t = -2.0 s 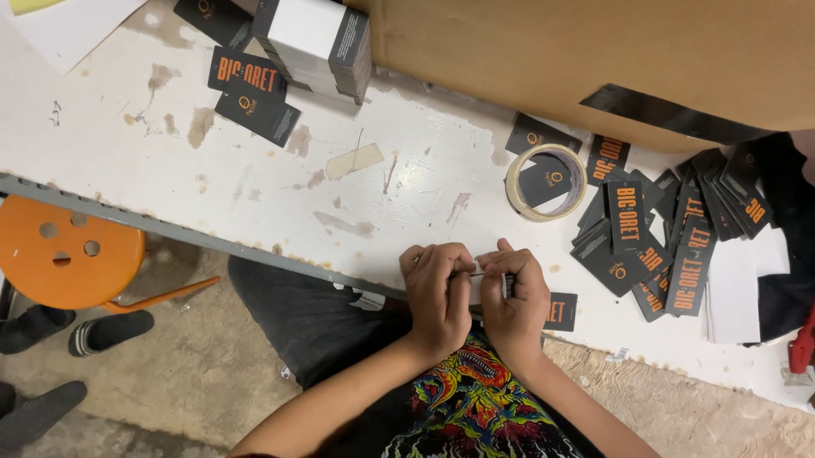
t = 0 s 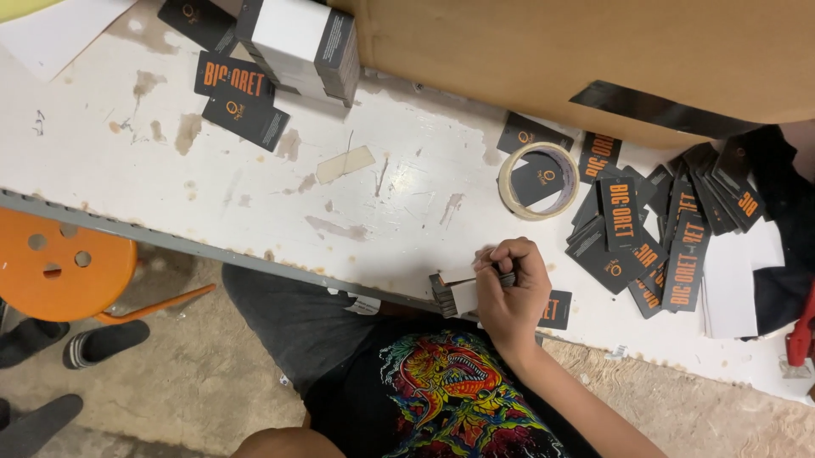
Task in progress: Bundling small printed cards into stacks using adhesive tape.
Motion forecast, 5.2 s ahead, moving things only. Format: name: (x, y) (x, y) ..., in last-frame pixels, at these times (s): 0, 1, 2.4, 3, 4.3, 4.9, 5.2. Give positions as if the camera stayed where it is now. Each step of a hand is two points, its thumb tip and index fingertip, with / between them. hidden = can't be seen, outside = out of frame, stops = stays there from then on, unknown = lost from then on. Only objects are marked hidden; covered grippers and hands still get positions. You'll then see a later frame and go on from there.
stack of black cards with white paper band: (469, 294) (482, 300) (480, 290) (486, 291) (463, 287) (468, 303) (467, 278)
left hand: outside (474, 298)/(490, 282) (471, 291)/(478, 278) (475, 291)/(485, 279) (476, 301)/(467, 242) (475, 324)/(485, 296) (480, 292)/(487, 272)

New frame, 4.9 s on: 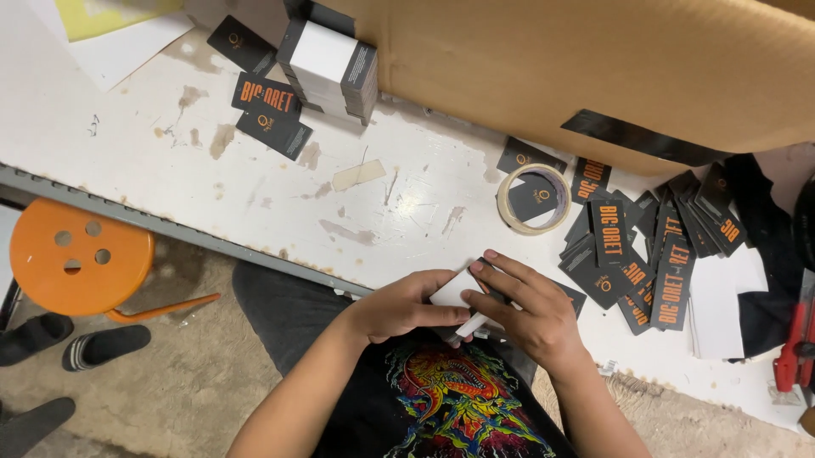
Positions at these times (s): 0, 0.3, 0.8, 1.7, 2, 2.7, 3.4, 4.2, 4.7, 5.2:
stack of black cards with white paper band: (463, 298) (463, 275) (462, 266) (469, 274) (470, 274) (472, 277) (465, 272) (472, 271) (485, 280) (477, 278)
left hand: (469, 318)/(480, 296) (474, 286)/(482, 271) (474, 280)/(483, 251) (475, 292)/(486, 254) (472, 294)/(483, 252) (474, 291)/(486, 256) (471, 285)/(476, 251) (459, 280)/(474, 239) (470, 311)/(473, 250) (448, 287)/(460, 255)
right hand: (481, 300)/(464, 296) (511, 292)/(525, 239) (504, 278)/(498, 245) (486, 282)/(498, 279) (484, 281)/(498, 282) (496, 285)/(512, 302) (494, 297)/(489, 284) (479, 289)/(492, 264) (489, 289)/(485, 257) (482, 284)/(475, 255)

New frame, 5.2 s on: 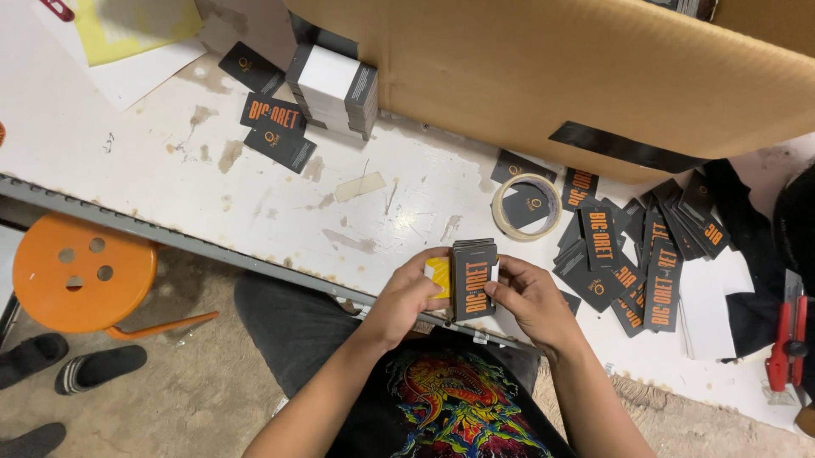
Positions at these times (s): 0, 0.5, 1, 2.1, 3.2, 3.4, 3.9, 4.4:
stack of black cards with white paper band: (474, 279) (473, 283) (478, 274) (465, 284) (458, 289) (457, 288) (458, 287) (456, 280)
left hand: (447, 287)/(458, 257) (462, 290)/(466, 269) (450, 287)/(454, 258) (468, 286)/(467, 282) (451, 296)/(464, 284) (459, 296)/(465, 282) (473, 295)/(468, 276) (469, 289)/(460, 271)
right hand: (479, 284)/(471, 257) (480, 285)/(466, 262) (483, 279)/(472, 256) (469, 328)/(458, 238) (467, 326)/(448, 246) (466, 325)/(449, 246) (458, 342)/(454, 225) (490, 281)/(491, 278)

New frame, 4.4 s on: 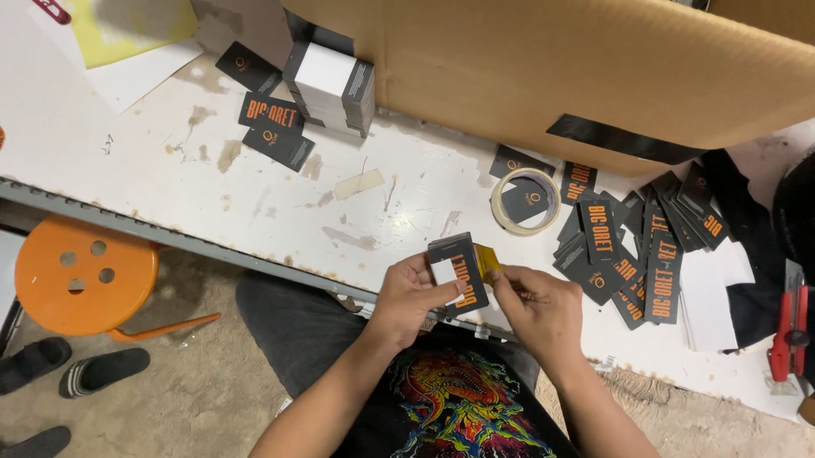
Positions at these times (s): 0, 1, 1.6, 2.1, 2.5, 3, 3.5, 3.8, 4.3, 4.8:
left hand: (469, 284)/(461, 266) (468, 280)/(463, 260) (480, 301)/(469, 275) (456, 275)/(449, 246) (445, 290)/(452, 239) (448, 281)/(456, 251) (449, 287)/(451, 255) (454, 282)/(448, 248) (448, 248)/(457, 238) (459, 281)/(463, 245)
right hand: (490, 276)/(492, 273) (479, 295)/(472, 270) (464, 301)/(471, 251) (467, 269)/(456, 247) (472, 267)/(454, 239) (466, 275)/(465, 239) (464, 281)/(452, 254) (467, 278)/(452, 258) (468, 275)/(453, 246) (464, 271)/(452, 241)

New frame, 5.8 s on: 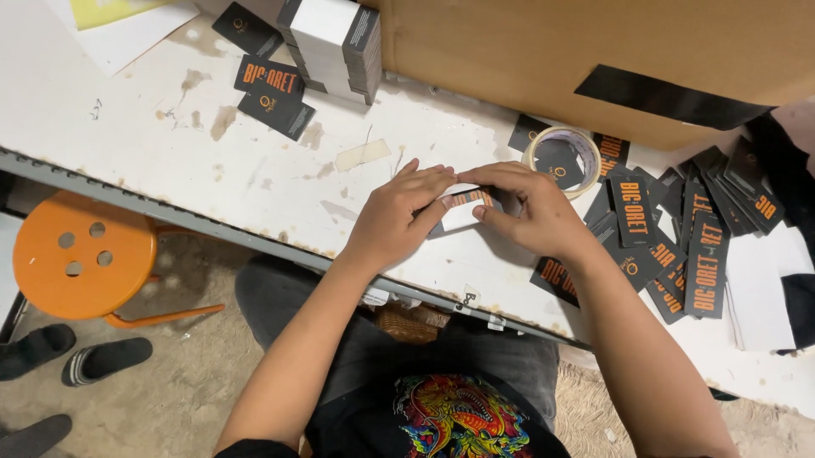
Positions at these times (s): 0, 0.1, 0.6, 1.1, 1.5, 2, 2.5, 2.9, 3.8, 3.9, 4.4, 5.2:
left hand: (456, 202)/(460, 179) (468, 225)/(458, 177) (466, 211)/(456, 176) (467, 211)/(455, 176) (467, 216)/(456, 178) (464, 212)/(452, 178) (463, 202)/(460, 177) (459, 197)/(459, 183) (470, 214)/(457, 175) (466, 205)/(458, 181) (459, 215)/(452, 177) (469, 218)/(458, 183)
right hand: (474, 209)/(463, 180) (475, 206)/(464, 179) (468, 197)/(460, 178) (470, 196)/(458, 176) (475, 197)/(463, 166) (475, 199)/(474, 154) (473, 193)/(464, 177) (469, 183)/(462, 183) (469, 190)/(466, 193) (468, 189)/(466, 194) (468, 192)/(465, 195) (469, 187)/(462, 185)

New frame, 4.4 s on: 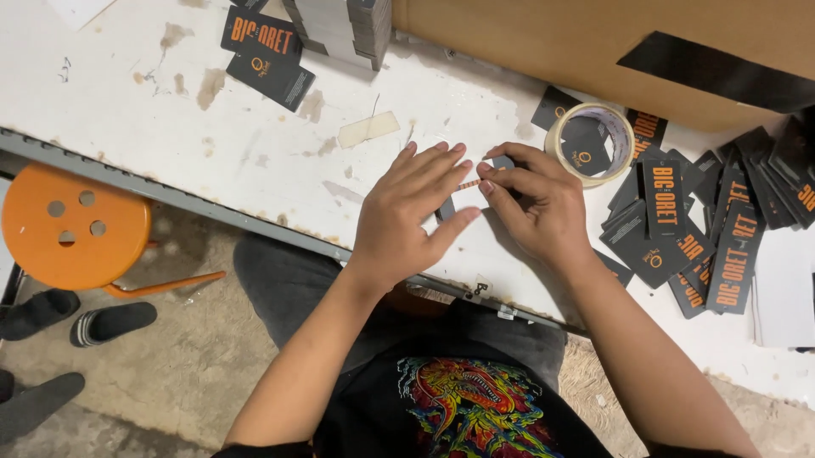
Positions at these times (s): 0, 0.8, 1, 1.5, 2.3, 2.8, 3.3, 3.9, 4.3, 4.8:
roll of masking tape: (590, 144) (590, 144) (590, 144) (590, 144) (590, 144) (590, 144) (590, 144) (590, 144) (586, 139) (562, 192)
left hand: (477, 207)/(470, 165) (486, 210)/(476, 171) (489, 203)/(485, 173) (484, 200)/(481, 177) (481, 203)/(475, 181) (482, 203)/(479, 171) (477, 196)/(465, 163) (477, 188)/(469, 168) (474, 189)/(467, 173) (477, 191)/(467, 175)
right hand: (487, 180)/(482, 182) (489, 175)/(481, 172) (485, 179)/(482, 178) (491, 222)/(491, 176) (484, 211)/(482, 180) (470, 213)/(481, 179) (472, 194)/(475, 162) (469, 172)/(472, 175) (547, 157)/(550, 147) (599, 215)/(600, 190)

